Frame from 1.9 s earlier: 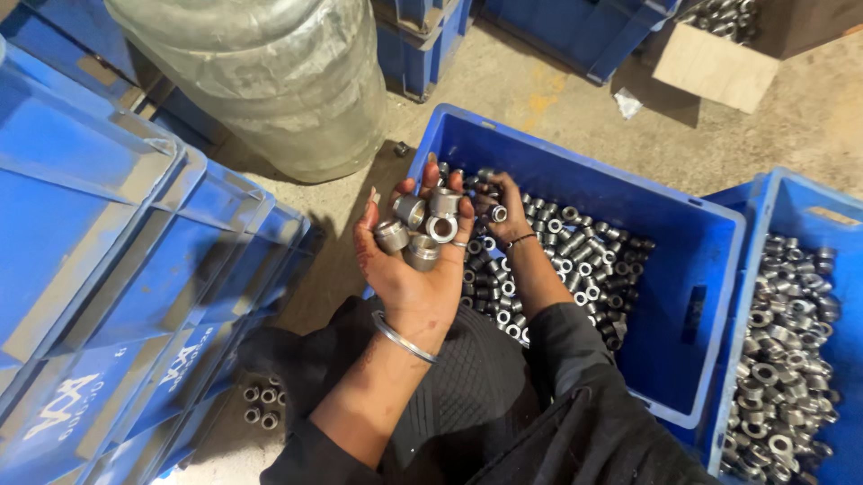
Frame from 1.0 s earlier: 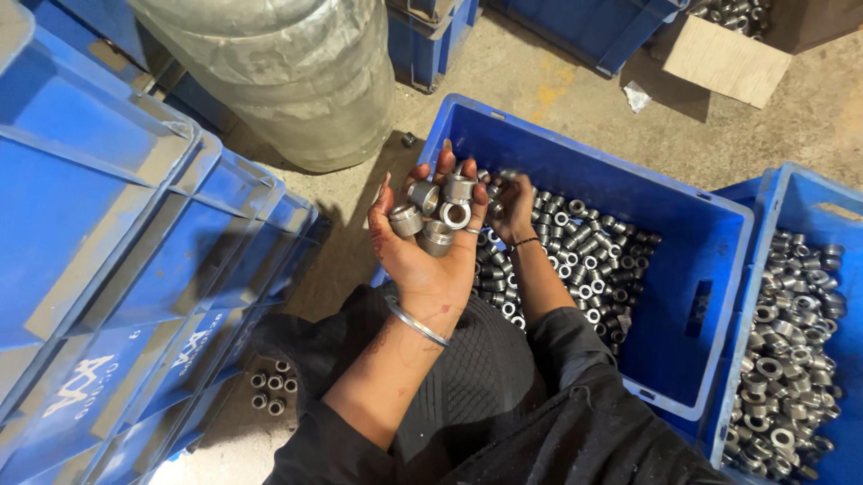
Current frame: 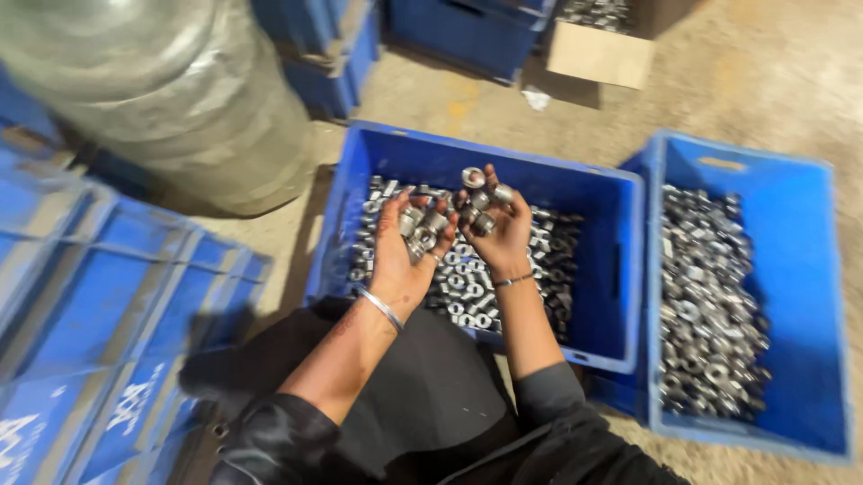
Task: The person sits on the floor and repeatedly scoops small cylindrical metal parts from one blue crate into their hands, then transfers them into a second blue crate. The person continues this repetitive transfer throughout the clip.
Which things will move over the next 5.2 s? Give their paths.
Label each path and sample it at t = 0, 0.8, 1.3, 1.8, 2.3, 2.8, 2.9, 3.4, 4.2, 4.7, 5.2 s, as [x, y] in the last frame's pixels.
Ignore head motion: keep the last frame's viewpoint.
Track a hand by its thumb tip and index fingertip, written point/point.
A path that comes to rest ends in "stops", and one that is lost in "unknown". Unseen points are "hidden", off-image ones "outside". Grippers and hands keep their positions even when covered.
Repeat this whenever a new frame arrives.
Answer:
left hand: [401, 192]/[420, 205] [637, 187]/[646, 197] [401, 202]/[411, 209] [376, 186]/[391, 193] [368, 184]/[381, 193] [360, 179]/[373, 187] [360, 180]/[374, 185] [347, 183]/[359, 174] [339, 189]/[370, 157] [341, 192]/[378, 156] [339, 194]/[380, 163]
right hand: [509, 192]/[491, 178] [699, 261]/[710, 253] [376, 244]/[388, 214] [376, 219]/[404, 203] [376, 218]/[407, 209] [366, 225]/[386, 208] [368, 229]/[382, 210] [395, 242]/[381, 222] [426, 189]/[423, 180] [427, 256]/[415, 225] [435, 235]/[429, 210]

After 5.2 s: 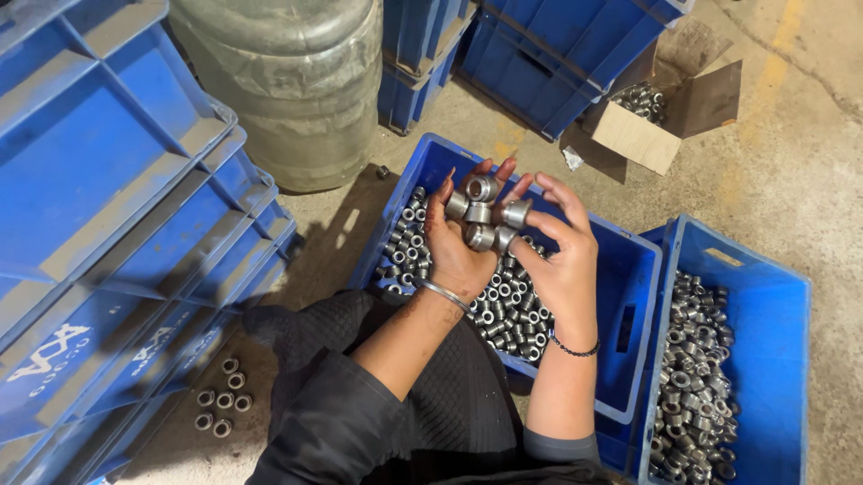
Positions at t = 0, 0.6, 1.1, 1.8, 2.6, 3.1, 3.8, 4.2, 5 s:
handful of cylindrical metal parts: [485, 213] [495, 225] [508, 227] [495, 220] [486, 209] [472, 197] [479, 202] [482, 206] [475, 201]
cylindrical metal part: hidden hidden hidden [517, 244] [574, 229] hidden hidden hidden hidden
left hand: [446, 177]/[489, 163] [479, 182]/[509, 178] [491, 185]/[523, 191] [472, 189]/[508, 184] [458, 183]/[494, 178] [449, 173]/[480, 161] [456, 172]/[485, 160] [460, 179]/[489, 167] [455, 174]/[484, 167]
right hand: [514, 239]/[520, 214] [515, 240]/[523, 212] [525, 235]/[533, 208] [509, 260]/[511, 235] [597, 230]/[577, 208] [476, 229]/[475, 216] [525, 211]/[520, 173] [521, 222]/[510, 184] [500, 237]/[500, 209]

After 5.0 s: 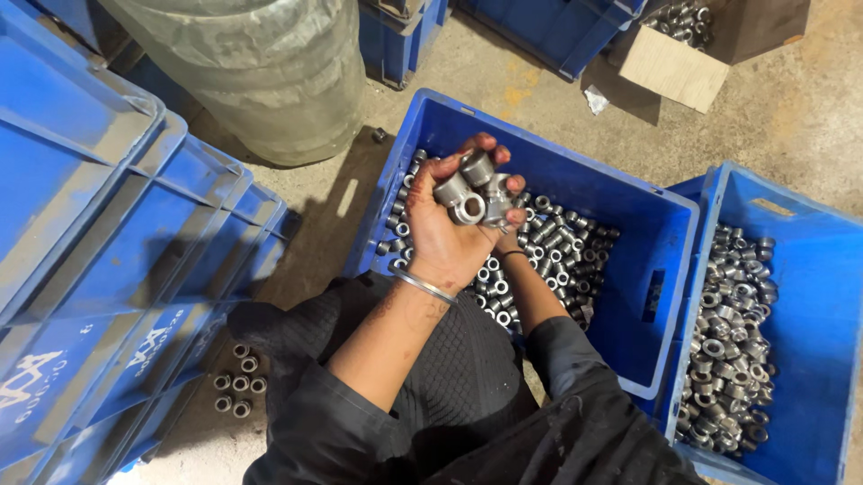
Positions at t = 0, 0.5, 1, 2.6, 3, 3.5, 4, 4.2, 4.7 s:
handful of cylindrical metal parts: [473, 190] [490, 212] [576, 315] hidden hidden hidden hidden hidden hidden
left hand: [447, 159]/[483, 148] [472, 178]/[510, 180] [587, 281]/[598, 293] [514, 203]/[524, 214] [521, 208]/[531, 219] [515, 208]/[528, 219] [516, 208]/[527, 218] [511, 211]/[521, 221] [485, 206]/[511, 212]
right hand: [511, 211]/[509, 179] [517, 190]/[505, 192] [701, 348]/[713, 329] [502, 213]/[491, 202] [514, 212]/[509, 206] [505, 211]/[496, 205] [506, 209]/[500, 213] [488, 238]/[479, 226] [513, 252]/[508, 225]

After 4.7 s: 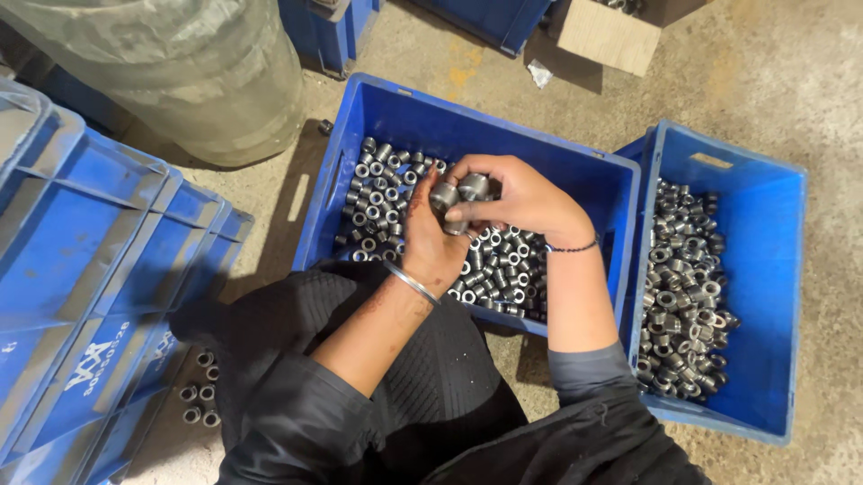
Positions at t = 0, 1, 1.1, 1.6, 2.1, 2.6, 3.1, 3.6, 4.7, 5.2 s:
handful of cylindrical metal parts: [461, 199] [452, 193] [445, 190] [396, 164] [386, 155] [397, 163] [409, 170] [407, 170] [436, 193] [526, 290]
handful of cylindrical metal parts: hidden hidden hidden hidden hidden hidden hidden hidden [537, 253] [600, 308]
left hand: [429, 176]/[455, 179] [415, 155]/[452, 160] [404, 152]/[444, 163] [344, 128]/[385, 136] [333, 121]/[375, 127] [348, 126]/[390, 134] [366, 136]/[403, 146] [364, 136]/[402, 147] [404, 156]/[435, 171] [517, 244]/[538, 273]
right hand: [458, 216]/[451, 191] [491, 169]/[480, 151] [507, 147]/[503, 134] [452, 174]/[431, 160] [452, 145]/[419, 133] [462, 160]/[434, 143] [469, 181]/[461, 166] [468, 178]/[454, 163] [571, 240]/[573, 226] [639, 296]/[644, 281]

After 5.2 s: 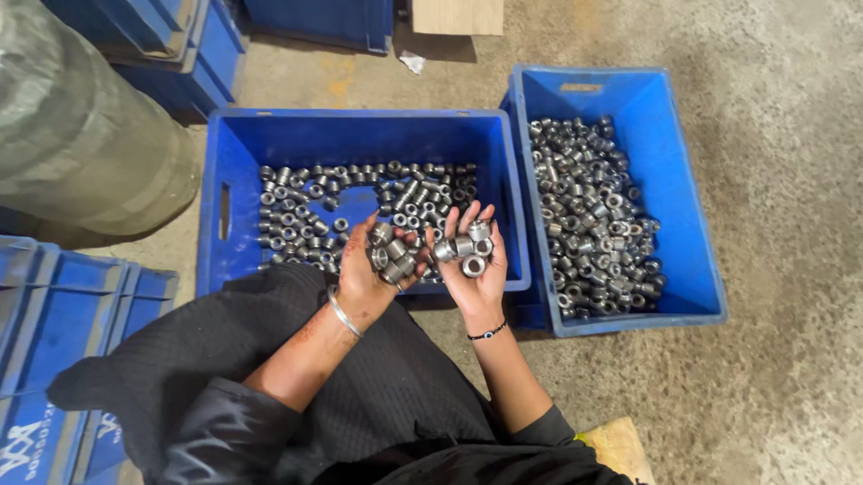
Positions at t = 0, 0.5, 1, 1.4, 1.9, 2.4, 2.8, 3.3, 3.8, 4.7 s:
handful of cylindrical metal parts: [390, 253] [500, 232] [597, 231] hidden hidden hidden hidden hidden hidden hidden
handful of cylindrical metal parts: [465, 248] [561, 251] [620, 251] hidden hidden hidden hidden hidden hidden hidden
handful of cylindrical metal parts: hidden hidden hidden hidden hidden hidden hidden [350, 185] [293, 181] [288, 183]
left hand: [368, 215]/[393, 234] [484, 201]/[505, 214] [588, 203]/[605, 199] [383, 164]/[395, 168] [276, 171]/[289, 177] [246, 164]/[259, 169] [260, 163]/[274, 169] [282, 174]/[296, 170] [268, 167]/[292, 160] [253, 161]/[274, 150]
right hand: [495, 225]/[493, 210] [599, 236]/[599, 223] [689, 256]/[658, 225] [494, 199]/[485, 195] [384, 245]/[382, 195] [386, 234]/[383, 194] [382, 232]/[377, 214] [343, 204]/[338, 185] [273, 219]/[244, 177] [322, 137]/[317, 121]

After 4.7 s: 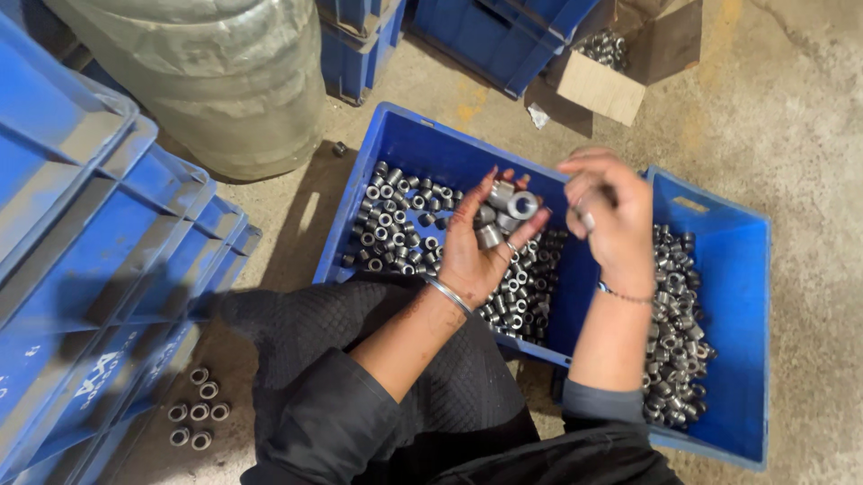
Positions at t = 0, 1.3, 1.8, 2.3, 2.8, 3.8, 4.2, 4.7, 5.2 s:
handful of cylindrical metal parts: [502, 213] [466, 182] [467, 182] [473, 194] [563, 284] [709, 339] hidden hidden hidden
handful of cylindrical metal parts: hidden hidden hidden [497, 214] [663, 324] [703, 361] hidden hidden hidden
left hand: [482, 181]/[502, 178] [440, 147]/[470, 140] [442, 151]/[469, 145] [457, 162]/[476, 158] [569, 258]/[580, 265] [727, 295]/[721, 289] [559, 222]/[568, 218] [476, 204]/[480, 211] [494, 199]/[499, 203]
right hand: [570, 191]/[562, 172] [495, 186]/[480, 168] [493, 178]/[476, 162] [501, 201]/[485, 208] [691, 323]/[673, 313] [750, 370]/[741, 357] [591, 278]/[594, 268] [495, 263]/[531, 230] [481, 263]/[495, 231]

